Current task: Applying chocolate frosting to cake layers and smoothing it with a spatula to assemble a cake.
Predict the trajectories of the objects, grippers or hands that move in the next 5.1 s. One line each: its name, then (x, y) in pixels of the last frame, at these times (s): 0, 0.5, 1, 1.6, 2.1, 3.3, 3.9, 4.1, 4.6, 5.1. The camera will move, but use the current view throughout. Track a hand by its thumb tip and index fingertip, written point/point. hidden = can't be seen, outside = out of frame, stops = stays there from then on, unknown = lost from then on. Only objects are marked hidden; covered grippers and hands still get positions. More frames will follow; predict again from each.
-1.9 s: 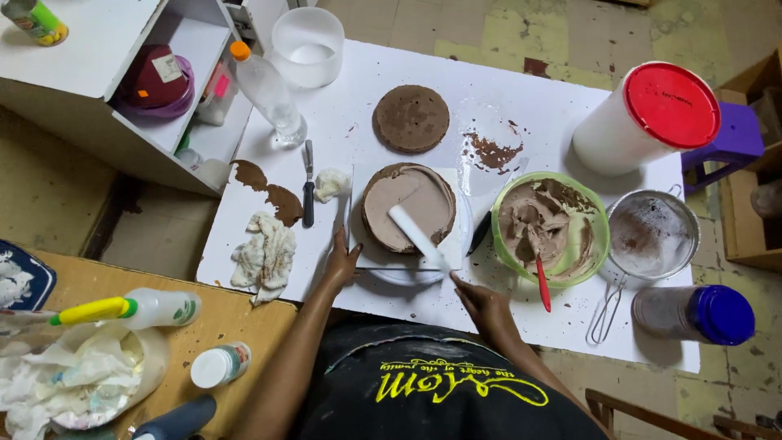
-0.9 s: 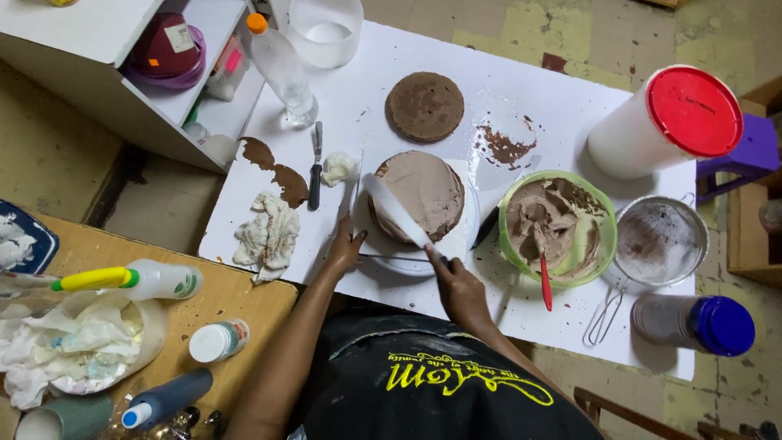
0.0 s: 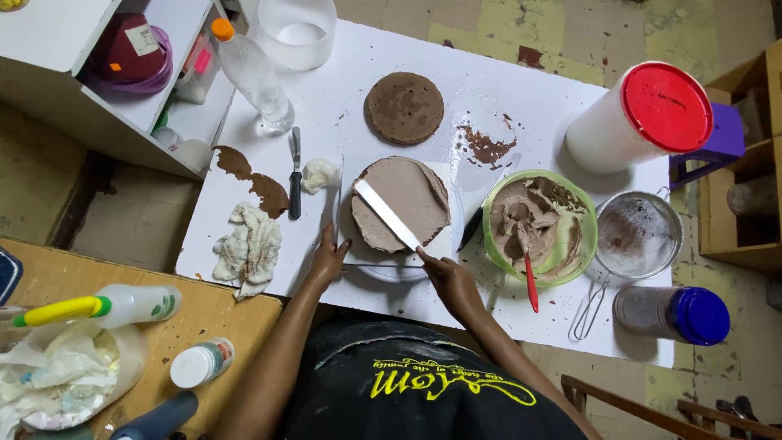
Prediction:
large offset spatula with black handle: (404, 236) (410, 231) (429, 240) (414, 246) (419, 237) (520, 206) (519, 216) stops
round chocolate cake layer: (404, 108) (404, 108) (404, 108) (404, 108) (404, 108) (407, 100) (416, 105) (416, 103) (414, 172) (411, 189)
left hand: (346, 238)/(329, 223) (346, 240)/(330, 225) (347, 238)/(329, 224) (352, 238)/(332, 224) (347, 243)/(333, 229) (386, 81)/(380, 89) (393, 76)/(390, 87) (395, 76)/(388, 87) (392, 140)/(382, 127) (386, 186)/(373, 154)
right hand: (427, 269)/(417, 251) (422, 269)/(417, 248) (457, 272)/(443, 256) (437, 277)/(429, 264) (437, 259)/(433, 248) (506, 195)/(516, 182) (449, 123)/(449, 126) (449, 112)/(450, 119) (451, 198)/(462, 191) (439, 217)/(452, 204)

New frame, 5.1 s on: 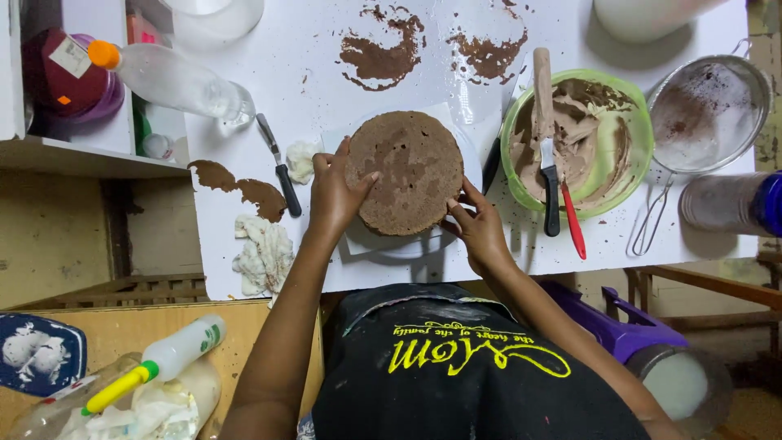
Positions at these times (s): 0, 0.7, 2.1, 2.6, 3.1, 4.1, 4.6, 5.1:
large offset spatula with black handle: (546, 144) (546, 144) (546, 144) (546, 144) (546, 144) (546, 144) (540, 149) (504, 94)
red-handled rubber spatula: (568, 205) (568, 205) (568, 205) (568, 205) (570, 201) (582, 210) (594, 188) (616, 127)
stained white cloth: (263, 254) (263, 254) (280, 259) (265, 270) stops
left hand: (374, 177)/(347, 141) (439, 184)/(434, 138) (294, 312)/(277, 312) (274, 267)/(261, 255) (501, 274)/(499, 271) (360, 253)/(373, 252) (564, 216)/(557, 226) (532, 189)/(508, 164)
right hand: (444, 200)/(457, 174) (459, 215)/(464, 188) (302, 291)/(279, 286) (469, 227)/(459, 202) (567, 231)/(583, 207) (512, 243)/(499, 231) (612, 216)/(607, 195) (638, 154)/(632, 137)

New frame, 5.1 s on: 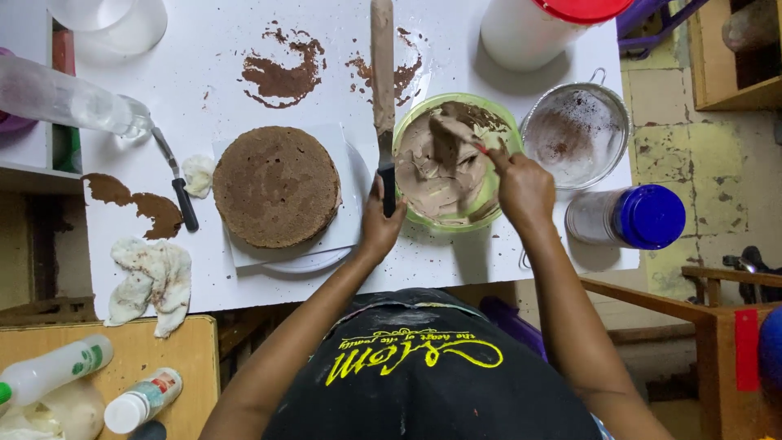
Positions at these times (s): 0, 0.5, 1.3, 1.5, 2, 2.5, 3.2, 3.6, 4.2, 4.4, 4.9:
large offset spatula with black handle: (385, 112) (399, 106) (77, 178) (98, 177) (312, 163) (369, 198) (323, 216) (338, 210) (350, 202) (312, 246) (326, 236)
round chocolate cake layer: (276, 186) (276, 186) (276, 186) (276, 186) (276, 186) (276, 186) (286, 190) (284, 191) (284, 195) (281, 201) (304, 192)
square white cake board: (287, 196) (287, 196) (287, 196) (287, 196) (287, 196) (287, 196) (295, 198) (293, 198) (295, 200) (293, 203) (312, 200)
red-handled rubber spatula: (477, 144) (431, 217) (350, 206) (410, 192) (413, 236) stops
left hand: (404, 202)/(386, 178) (408, 198)/(407, 204) (219, 247)/(232, 273) (225, 261)/(235, 286) (317, 295)/(303, 302) (282, 267)/(278, 265) (276, 273)/(278, 263) (257, 269)/(254, 264) (269, 271)/(271, 266) (308, 284)/(324, 279) (328, 285)/(335, 275)
right hand: (498, 170)/(492, 154) (439, 228)/(434, 221) (390, 239)/(378, 217) (424, 234)/(423, 205) (302, 263)/(289, 219) (374, 231)/(370, 213) (355, 251)/(334, 231) (363, 251)/(355, 232) (379, 236)/(370, 224) (345, 277)/(333, 263) (355, 272)/(349, 261)

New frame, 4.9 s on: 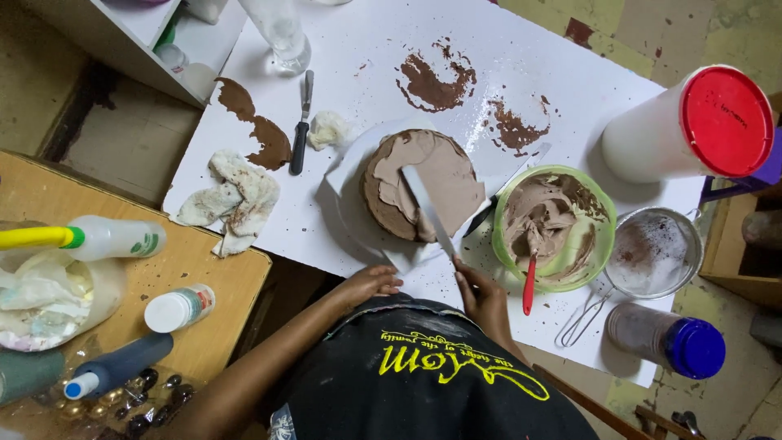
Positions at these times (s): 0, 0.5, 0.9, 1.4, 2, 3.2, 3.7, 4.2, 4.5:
large offset spatula with black handle: (440, 232) (463, 217) (486, 200) (451, 206) (435, 224) (486, 191) (484, 197) (417, 205) (485, 188)
round chocolate cake layer: (422, 185) (417, 177) (412, 178) (409, 180) (417, 182) (422, 163) (425, 154) (419, 153) (415, 154)
square white cake board: (413, 194) (408, 188) (405, 187) (402, 186) (406, 187) (412, 172) (414, 163) (409, 162) (406, 164)
round white cake turntable: (407, 198) (405, 197) (404, 195) (401, 193) (402, 191) (409, 183) (410, 175) stops
left hand: (395, 275)/(394, 270) (378, 260)/(366, 249) (369, 246)/(360, 247) (361, 244)/(355, 245) (363, 243)/(353, 241) (354, 218)/(366, 221) (347, 188)/(344, 194) (401, 254)/(397, 245) (357, 217)/(341, 207)
right hand: (453, 274)/(449, 262) (476, 264)/(473, 251) (492, 242)/(491, 227) (467, 244)/(461, 224) (452, 258)/(447, 239) (493, 237)/(491, 224) (493, 235)/(491, 221) (429, 244)/(425, 231) (492, 230)/(490, 215)

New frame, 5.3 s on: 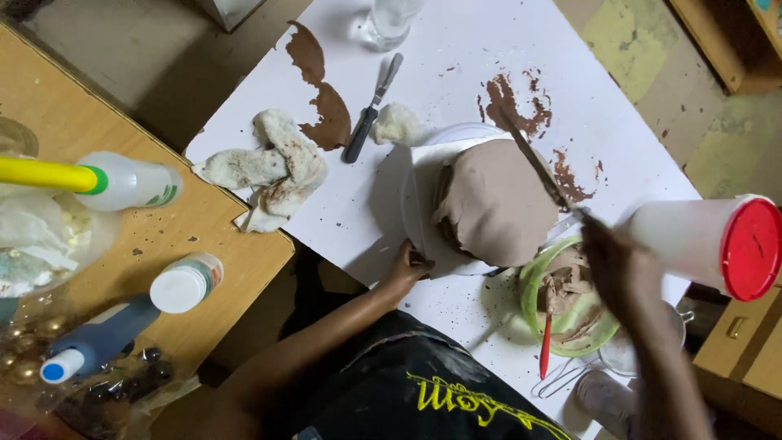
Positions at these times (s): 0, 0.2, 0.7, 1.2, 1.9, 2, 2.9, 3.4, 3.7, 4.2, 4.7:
large offset spatula with black handle: (567, 203) (581, 138) (504, 176) (528, 112) (507, 194) (498, 206) (505, 179) (527, 118) (508, 168) (528, 149) (505, 189)
frosted chocolate cake base: (474, 210) (456, 206) (457, 206) (454, 201) (460, 212) (460, 211) (455, 213) (451, 205) (451, 210) (453, 207) (453, 215)
square white cake board: (474, 208) (470, 200) (472, 201) (471, 192) (481, 200) (484, 204) (476, 201) (473, 197) (473, 200) stops
left hand: (435, 263)/(426, 250) (436, 261)/(439, 266) (429, 165)/(415, 178) (405, 157)/(405, 164) (429, 173)/(418, 170) (448, 145)/(438, 145) (422, 178)/(413, 181) (423, 229)/(417, 234) (421, 215)/(415, 220) (416, 147)/(413, 145) (417, 192)/(411, 195)
right hand: (587, 236)/(584, 213) (613, 136)/(589, 125) (505, 178)/(496, 170) (526, 134)/(524, 130) (501, 192)/(507, 200) (486, 198)/(501, 211) (498, 178)/(510, 191) (516, 122)/(541, 118) (497, 166)/(508, 165) (514, 143)/(529, 152) (496, 186)/(517, 205)

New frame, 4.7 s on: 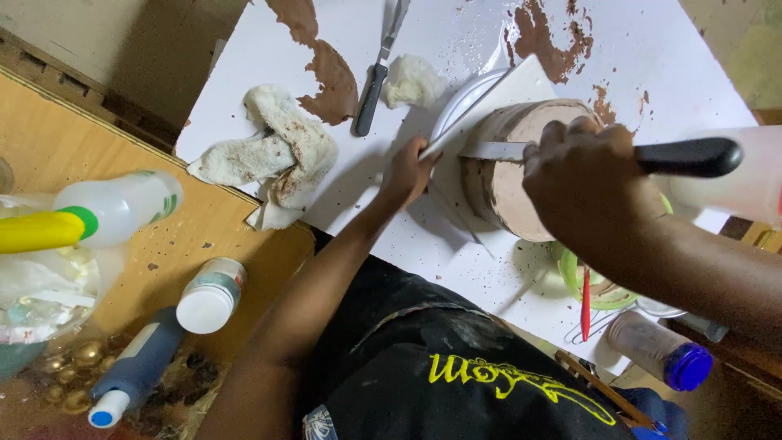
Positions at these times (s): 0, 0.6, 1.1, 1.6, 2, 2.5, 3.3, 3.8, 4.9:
large offset spatula with black handle: (562, 154) (636, 225) (628, 249) (631, 242) (587, 216) (550, 229) (566, 237) (582, 203) (628, 237)
round chocolate cake layer: (545, 169) (542, 158) (530, 154) (527, 149) (522, 147) (515, 143) (517, 146) (531, 146) (529, 146)
round white cake turntable: (501, 155) (509, 164) (514, 168) (508, 165) (503, 163) (495, 160) (497, 160) stops
left hand: (439, 152)/(433, 155) (437, 150)/(431, 132) (437, 184)/(427, 170) (442, 203)/(430, 192) (438, 203)/(427, 190) (434, 205)/(424, 194) (431, 200)/(423, 191) (436, 159)/(428, 144) (427, 196)/(412, 173)
right hand: (549, 152)/(578, 174) (670, 261)/(655, 264) (598, 299)/(619, 275) (607, 291)/(626, 257) (572, 272)/(587, 238) (559, 281)/(558, 252) (560, 288)/(570, 262) (580, 253)/(583, 226) (615, 287)/(624, 263)

